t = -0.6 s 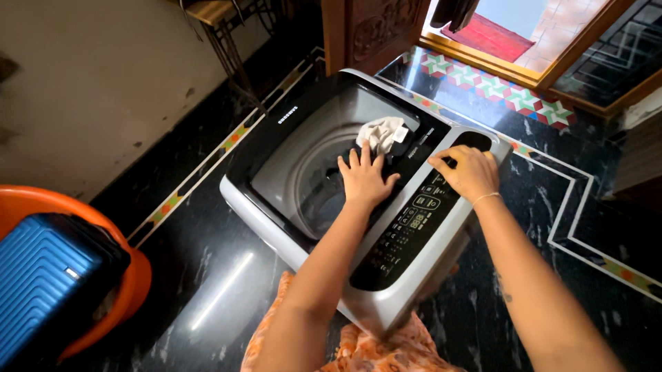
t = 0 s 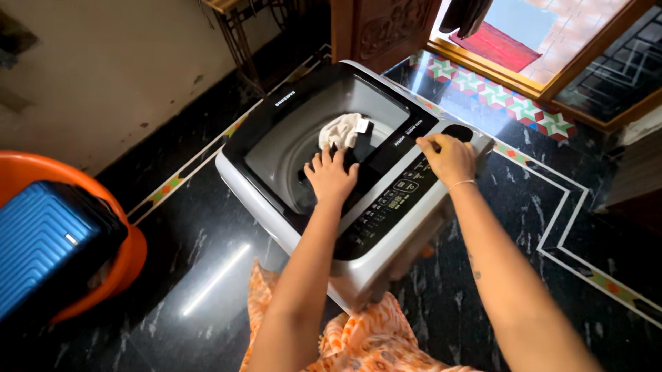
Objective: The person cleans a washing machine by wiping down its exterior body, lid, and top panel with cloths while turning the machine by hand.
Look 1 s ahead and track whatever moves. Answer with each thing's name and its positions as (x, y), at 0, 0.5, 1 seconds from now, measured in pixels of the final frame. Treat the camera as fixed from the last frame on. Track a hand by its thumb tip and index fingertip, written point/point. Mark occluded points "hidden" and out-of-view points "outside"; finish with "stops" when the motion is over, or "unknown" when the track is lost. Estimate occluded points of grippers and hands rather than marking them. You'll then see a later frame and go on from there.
bunched white and black cloths: (341, 138) (407, 161) (433, 143)
left hand: (353, 168)/(341, 149) (377, 152)/(359, 151) (326, 216)/(303, 202)
right hand: (416, 143)/(424, 146) (389, 170)/(387, 160) (418, 161)/(426, 138)

